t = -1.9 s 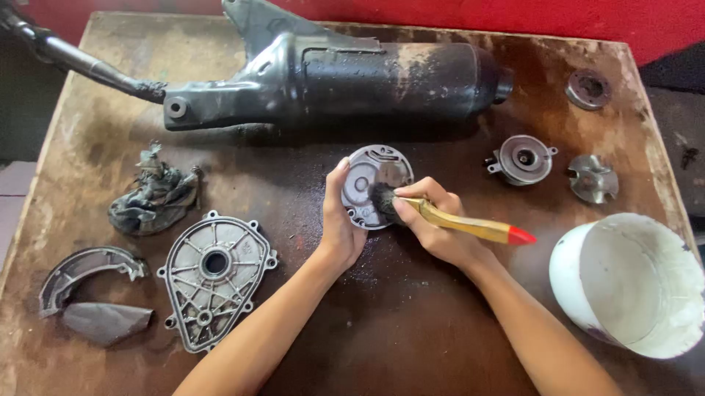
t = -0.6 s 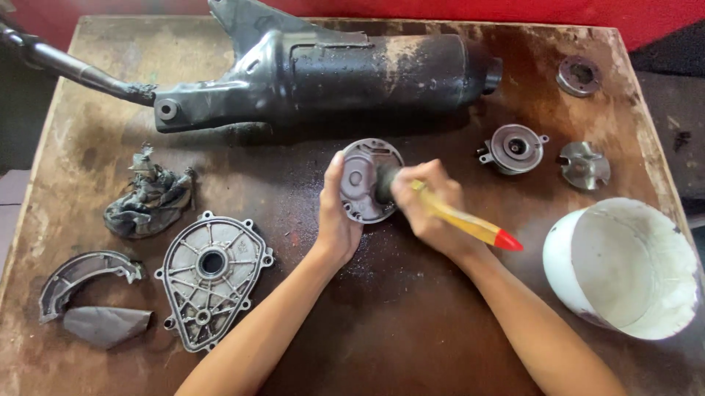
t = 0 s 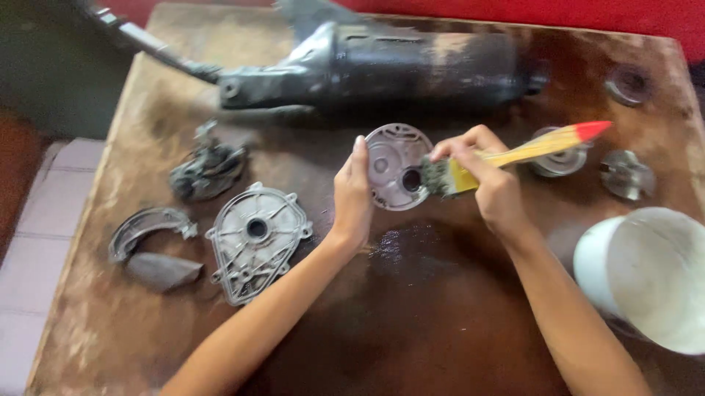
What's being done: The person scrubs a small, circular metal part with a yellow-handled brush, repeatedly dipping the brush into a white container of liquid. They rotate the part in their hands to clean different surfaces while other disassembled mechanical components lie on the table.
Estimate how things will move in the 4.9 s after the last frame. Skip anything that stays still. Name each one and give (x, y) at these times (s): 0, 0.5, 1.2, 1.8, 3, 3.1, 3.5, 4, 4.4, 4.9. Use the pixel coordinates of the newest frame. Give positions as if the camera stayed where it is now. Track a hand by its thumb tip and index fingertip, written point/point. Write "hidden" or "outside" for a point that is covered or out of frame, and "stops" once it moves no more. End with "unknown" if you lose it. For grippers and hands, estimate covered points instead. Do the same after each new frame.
yellow paintbrush with red tip: (512, 155) (276, 90) (253, 123) (498, 122) (568, 168) (511, 180) (461, 173) (483, 198) (477, 216) (484, 208)
round metal cover plate with off-centre hole: (397, 166) (245, 129) (244, 146) (184, 146) stops
small round metal housing with mounting tabs: (559, 157) (559, 157) (559, 157) (559, 157) (387, 153) (387, 153) (385, 153) (410, 161) (406, 165) (414, 168)
left hand: (358, 144)/(386, 150) (188, 108)/(226, 115) (214, 128)/(208, 137) (331, 156)/(330, 146) (365, 126)/(400, 116) (365, 127)/(398, 115) (365, 130)/(394, 119) (390, 130)/(422, 121) (385, 134)/(417, 127) (396, 143)/(424, 130)
right hand: (459, 143)/(450, 155) (288, 135)/(294, 125) (274, 143)/(287, 134) (458, 100)/(463, 115) (485, 165)/(485, 162) (452, 153)/(449, 148) (403, 170)/(401, 170) (436, 181)/(437, 178) (447, 180)/(451, 177) (462, 171)/(463, 169)

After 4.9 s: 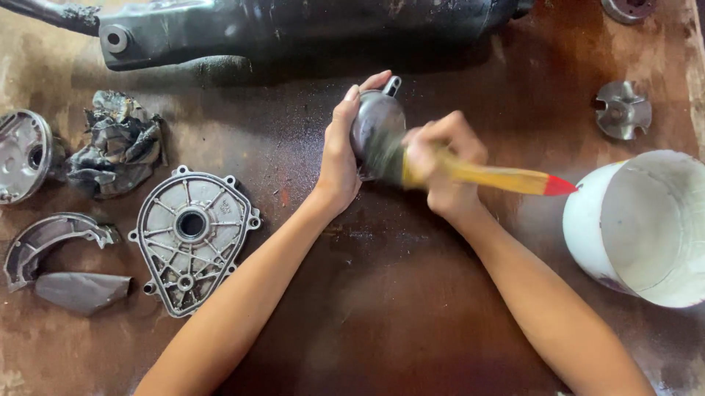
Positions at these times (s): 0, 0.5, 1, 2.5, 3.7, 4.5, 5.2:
small round metal housing with mounting tabs: (377, 128) (384, 126) (383, 127) (363, 120) (372, 124) (379, 128) (366, 107)
left hand: (348, 98)/(385, 75) (360, 97)/(391, 74) (352, 92)/(400, 78) (326, 82)/(378, 69) (338, 86)/(378, 72) (355, 99)/(381, 67) (377, 109)/(350, 69)
right hand: (437, 128)/(438, 124) (451, 112)/(450, 111) (445, 116)/(448, 111) (445, 119)/(446, 116) (424, 117)/(436, 116) (432, 122)/(442, 118) (441, 121)/(457, 122)

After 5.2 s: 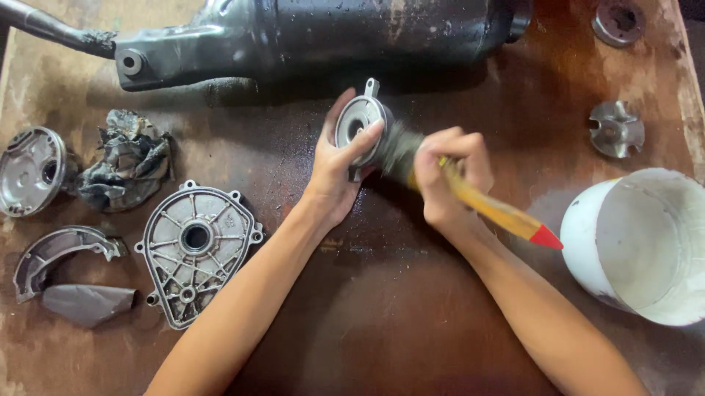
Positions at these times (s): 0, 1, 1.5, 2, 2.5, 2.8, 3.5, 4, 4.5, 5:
yellow paintbrush with red tip: (468, 195) (463, 193) (456, 197) (456, 205) (451, 206) (477, 179) (467, 174) (480, 147) stops
small round metal housing with mounting tabs: (363, 130) (376, 133) (379, 148) (381, 151) (371, 144) (368, 143) (362, 137) (362, 133) (362, 127) (367, 136)
left hand: (374, 132)/(349, 93) (344, 111)/(371, 92) (353, 119)/(378, 111) (357, 122)/(384, 115) (335, 116)/(366, 105) (331, 116)/(363, 104) (325, 110)/(360, 102) (323, 106)/(362, 103) (327, 101)/(369, 110) (332, 106)/(370, 104)
right hand: (434, 142)/(449, 143) (405, 162)/(416, 161) (401, 165)/(418, 154) (393, 171)/(404, 160) (396, 174)/(406, 166) (406, 164)/(413, 157) (421, 151)/(431, 132) (453, 128)/(467, 133) (452, 126)/(469, 136) (463, 123)/(475, 132)

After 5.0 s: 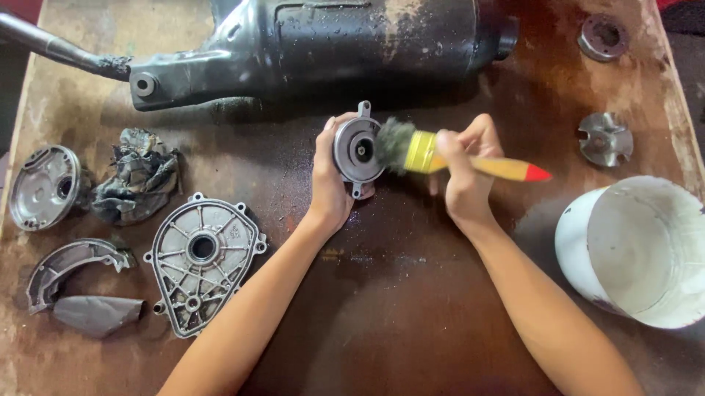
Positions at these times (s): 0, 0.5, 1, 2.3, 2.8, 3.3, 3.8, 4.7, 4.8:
yellow paintbrush with red tip: (463, 161) (455, 177) (454, 167) (441, 182) (445, 180) (461, 160) (465, 155) (430, 186) (452, 155)
right hand: (449, 135)/(461, 144) (440, 147)/(456, 153) (444, 135)/(457, 143) (423, 157)/(439, 158) (423, 158)/(440, 167) (435, 145)/(452, 159) (442, 138)/(457, 148) (423, 152)/(439, 155) (437, 140)/(447, 147)

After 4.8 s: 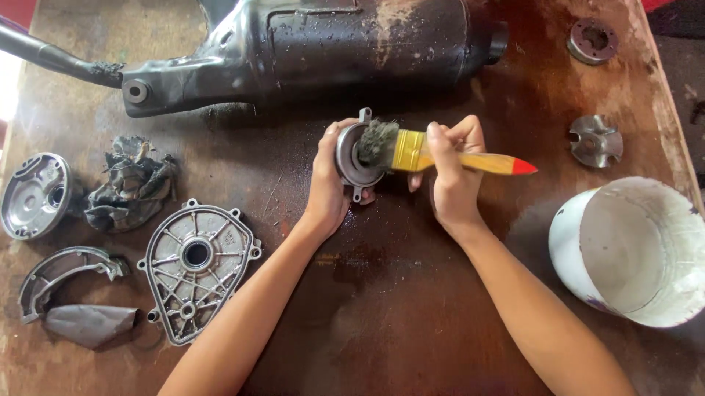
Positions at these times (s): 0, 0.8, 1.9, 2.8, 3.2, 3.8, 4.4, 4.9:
yellow paintbrush with red tip: (446, 157) (447, 161) (433, 180) (453, 160) (451, 162) (454, 158) (442, 177) (433, 180)
small round metal housing with mounting tabs: (361, 155) (368, 157) (358, 157) (353, 154) (350, 153) (348, 149) (348, 154) (346, 156)
left hand: (327, 128)/(360, 125) (341, 130)/(371, 127) (330, 125)/(365, 125) (316, 129)/(361, 142) (312, 132)/(350, 131) (316, 127)/(365, 146) (311, 135)/(356, 138) (306, 138)/(350, 136)
right hand: (431, 142)/(441, 149) (436, 137)/(450, 141) (425, 150)/(441, 151) (442, 135)/(453, 144) (425, 146)/(439, 154) (441, 133)/(450, 141) (422, 153)/(435, 158) (415, 160)/(419, 161)

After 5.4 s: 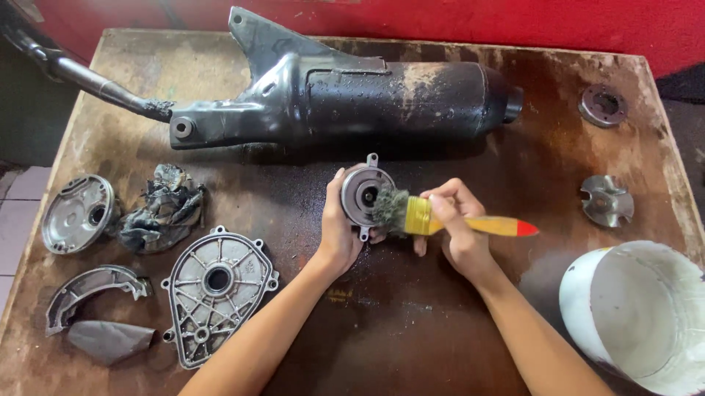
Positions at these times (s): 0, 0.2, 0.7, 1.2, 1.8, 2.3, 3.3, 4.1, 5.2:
yellow paintbrush with red tip: (452, 220) (452, 227) (438, 225) (438, 228) (460, 218) (463, 211) (457, 219) outside (439, 224)
small round metal housing with mounting tabs: (367, 196) (368, 193) (366, 190) (370, 194) (368, 195) (366, 193) (378, 205) (374, 200) (361, 198)
left hand: (339, 170)/(379, 180) (336, 170)/(376, 175) (332, 169)/(366, 168) (339, 171)/(382, 182) (335, 172)/(378, 187) (337, 171)/(371, 176) (350, 174)/(382, 174) (349, 171)/(378, 171) (325, 175)/(355, 171)
right hand: (434, 200)/(425, 201) (431, 201)/(426, 205) (429, 201)/(421, 204) (422, 206)/(412, 210) (434, 197)/(428, 197) (439, 195)/(430, 194) (421, 205)/(420, 204) (675, 262)/(674, 269) (397, 199)/(395, 198)

